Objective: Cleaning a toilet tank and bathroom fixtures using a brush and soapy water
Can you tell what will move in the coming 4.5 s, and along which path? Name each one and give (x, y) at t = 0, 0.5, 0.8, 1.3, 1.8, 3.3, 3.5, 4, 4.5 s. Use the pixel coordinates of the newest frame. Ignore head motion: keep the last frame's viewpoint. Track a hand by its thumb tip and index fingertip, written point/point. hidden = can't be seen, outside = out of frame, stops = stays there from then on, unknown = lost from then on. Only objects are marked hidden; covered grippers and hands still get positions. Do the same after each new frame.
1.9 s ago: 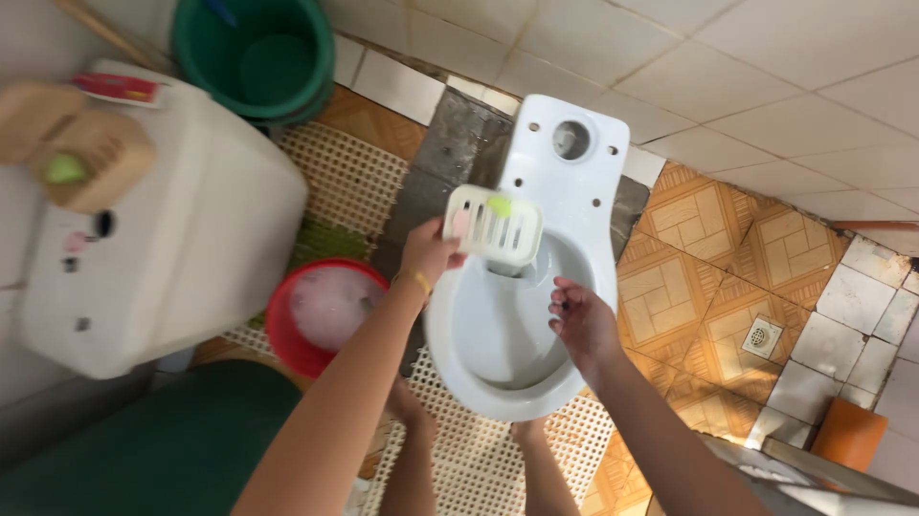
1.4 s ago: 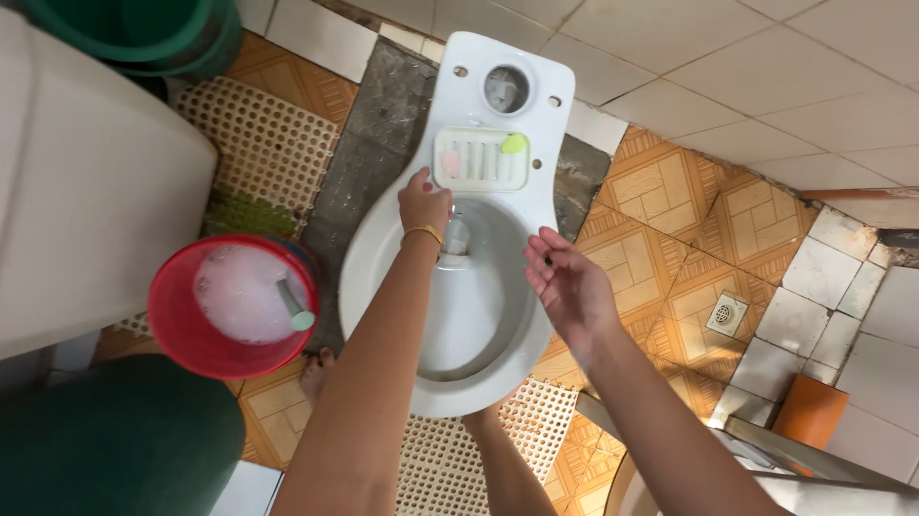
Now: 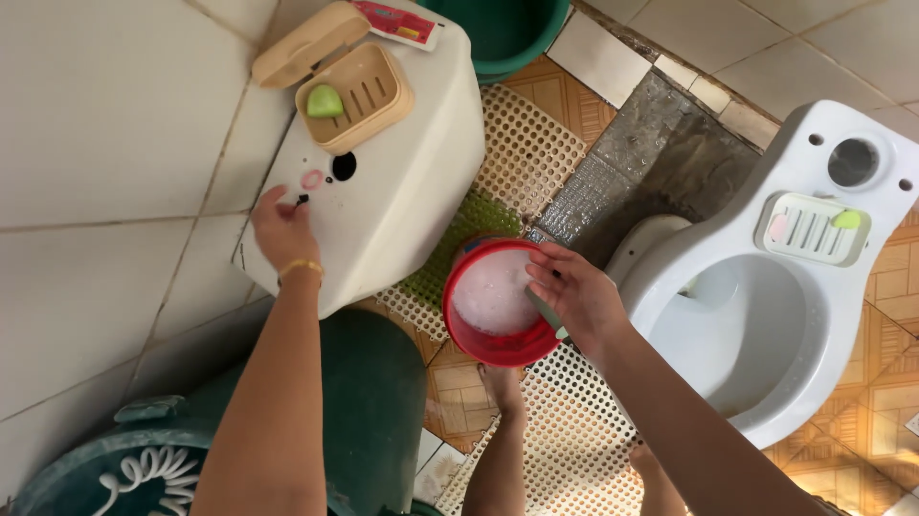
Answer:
small black hair tie: (302, 199) (310, 183) (307, 192) (298, 217) hidden (558, 325) (556, 321) (757, 416) outside
small pink hair tie: (312, 179) (321, 181) (319, 185) (310, 209) (317, 232) (563, 336) (560, 330) (782, 441) outside
left hand: (308, 213)/(294, 195) (331, 184)/(320, 178) (321, 187)/(318, 186) (318, 206)/(306, 211) (323, 218)/(316, 213) (355, 144)/(351, 153) (419, 181)/(415, 188) (811, 451)/(817, 432) outside
right hand: (561, 261)/(545, 250) (544, 284)/(528, 272) (542, 288)/(528, 278) (543, 295)/(527, 285) (552, 306)/(538, 296) (565, 299)/(554, 313) (568, 296)/(549, 300) (762, 370)/(742, 373) outside

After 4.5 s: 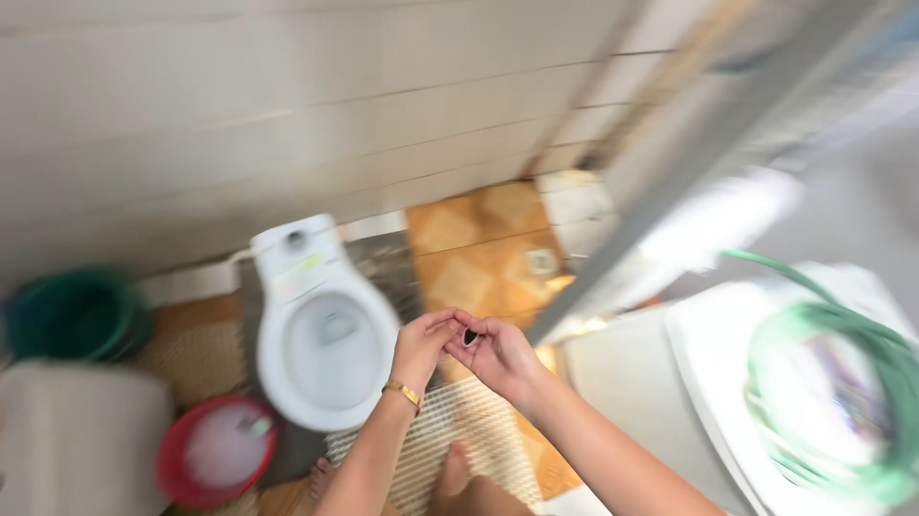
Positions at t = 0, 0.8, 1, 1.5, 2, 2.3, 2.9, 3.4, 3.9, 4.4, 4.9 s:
beige lidded soap box: outside outside outside outside outside outside outside outside outside outside (20, 426)
small black hair tie: (470, 337) (894, 226) outside hidden hidden hidden hidden hidden hidden hidden hidden
small pink hair tie: (471, 341) (851, 221) outside hidden hidden hidden hidden hidden hidden hidden hidden
left hand: (455, 322)/(459, 311) (899, 187)/(896, 193) outside outside outside outside (509, 329)/(527, 322) outside outside (33, 435)/outside (47, 435)/outside
right hand: (473, 321)/(458, 317) (898, 236)/(887, 204) outside outside outside outside (509, 325)/(513, 367) outside (132, 472)/(139, 479) (163, 431)/(165, 438) (131, 406)/(138, 412)

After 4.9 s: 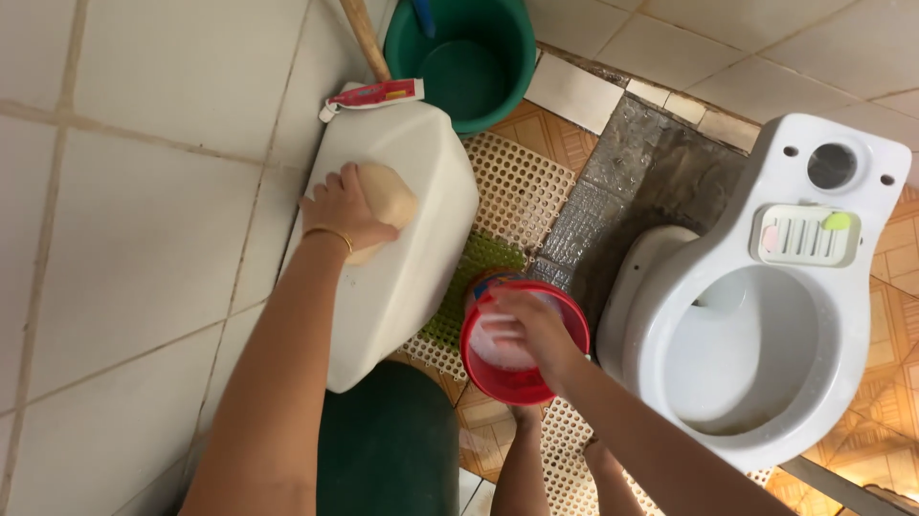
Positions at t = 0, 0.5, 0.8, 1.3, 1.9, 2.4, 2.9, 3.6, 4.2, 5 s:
beige lidded soap box: (372, 208) (546, 249) (711, 282) (737, 309) (691, 285) (827, 237) (801, 238) stops
red and white toothpaste tube: (375, 95) (375, 95) (375, 95) (375, 95) (375, 95) (375, 95) (375, 95) (375, 95) (372, 99) (344, 134)
left hand: (390, 239)/(349, 168) (574, 273)/(510, 208) (765, 313)/(666, 239) (757, 303)/(688, 270) (705, 289)/(654, 251) (839, 254)/(808, 194) (783, 266)/(736, 207) (617, 208)/(599, 190) (441, 113)/(415, 102) (373, 136)/(331, 132)
right hand: (507, 298)/(492, 294) (541, 313)/(561, 265) (684, 319)/(722, 287) (770, 324)/(756, 314) (709, 303)/(717, 293) (834, 256)/(815, 255) (824, 262)/(855, 265) (729, 260)/(705, 262) (599, 227)/(580, 229) (628, 317)/(606, 312)

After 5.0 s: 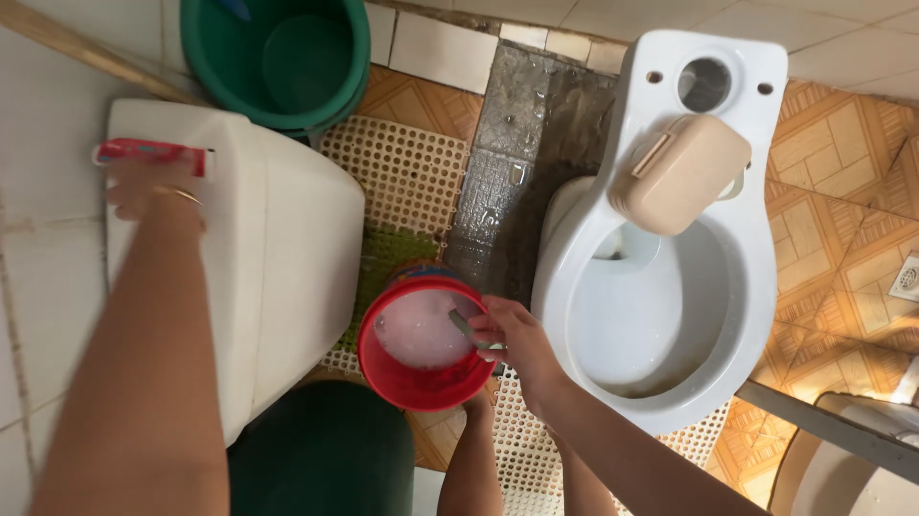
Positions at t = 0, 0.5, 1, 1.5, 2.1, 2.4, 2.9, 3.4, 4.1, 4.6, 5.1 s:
red and white toothpaste tube: (155, 155) (287, 122) (715, 254) (743, 177) (742, 202) stops
green long-handled scrub brush: (471, 331) (471, 331) (471, 331) (471, 331) (471, 331) (471, 331) (460, 317) (466, 323) (443, 362) (344, 401) (171, 352)
left hand: (189, 150)/(133, 156) (310, 168)/(310, 179) (664, 304)/(648, 286) (660, 287)/(621, 257) (509, 334)/(492, 322) (433, 339)/(421, 330) (364, 366)/(357, 356) (395, 376)/(387, 366) (385, 391)/(383, 382) (259, 419)/(215, 418) (261, 420)/(218, 418)
right hand: (499, 302)/(483, 298) (502, 240)/(481, 234) (711, 258)/(702, 254) (745, 207)/(757, 169) (687, 276)/(672, 267) (493, 359)/(483, 344) (477, 342)/(474, 315) (474, 338)/(486, 332) (439, 367)/(446, 365) (397, 461)/(390, 404) (226, 409)/(204, 365)

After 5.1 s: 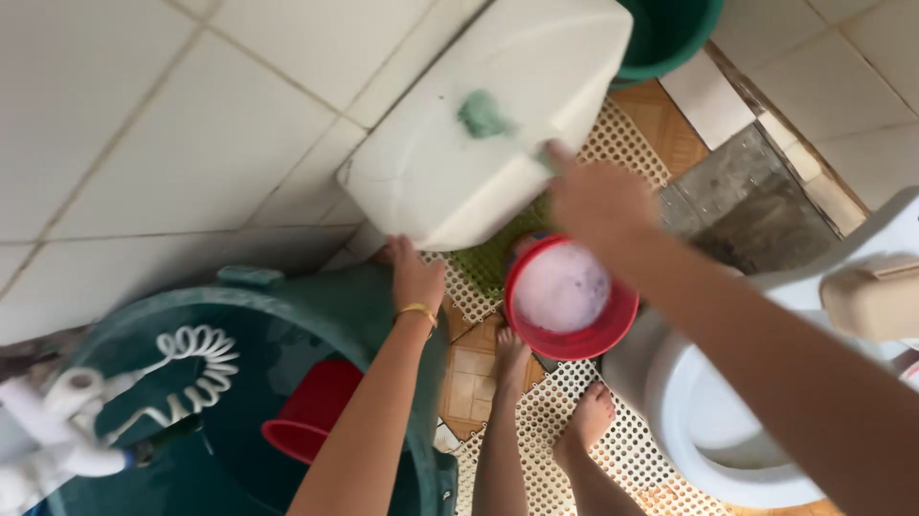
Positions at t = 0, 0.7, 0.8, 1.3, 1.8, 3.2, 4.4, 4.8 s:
green long-handled scrub brush: (526, 143) (415, 271) (474, 188) (441, 230) (445, 143) (467, 81) (642, 21) (630, 66)
left hand: (438, 254)/(402, 230) (409, 282)/(392, 238) (403, 281)/(388, 242) (365, 287)/(367, 272) (380, 287)/(372, 275) (439, 249)/(412, 207) (459, 228)/(404, 200) (465, 245)/(405, 210)
right hand: (534, 210)/(528, 171) (490, 290)/(457, 252) (514, 228)/(497, 190) (498, 273)/(468, 216) (484, 169)/(480, 124) (514, 115)/(499, 54) (652, 77)/(668, 26) (662, 129)/(659, 92)

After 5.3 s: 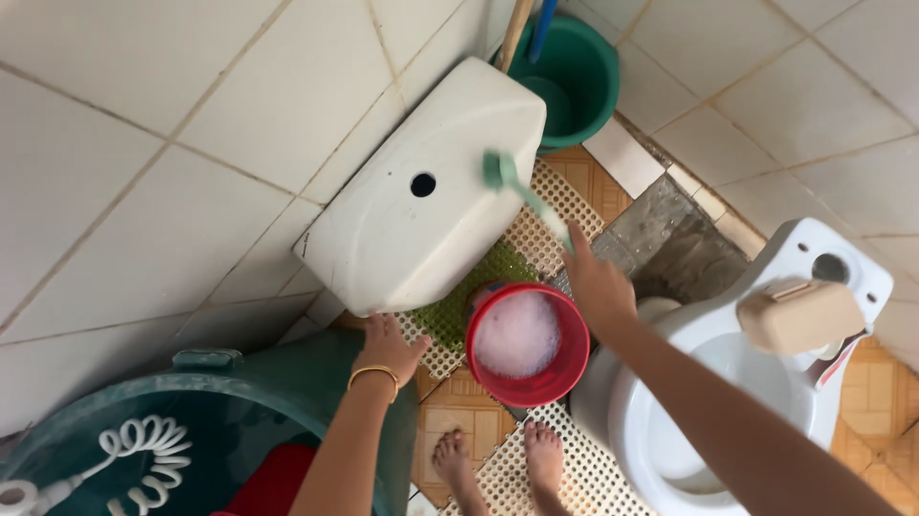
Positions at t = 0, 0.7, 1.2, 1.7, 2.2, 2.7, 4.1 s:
green long-handled scrub brush: (540, 208) (522, 340) (530, 351) (375, 281) (361, 316) (315, 264) (468, 297)
left hand: (428, 336)/(389, 315) (492, 366)/(473, 354) (467, 357)/(458, 360) (404, 309)/(362, 289) (425, 317)/(398, 294) (414, 295)/(362, 279) (361, 302)/(359, 299)
right hand: (567, 253)/(579, 221) (527, 364)/(523, 340) (549, 381)/(537, 372) (419, 312)/(406, 273) (400, 325)/(369, 296) (350, 289)/(342, 264) (511, 327)/(481, 304)

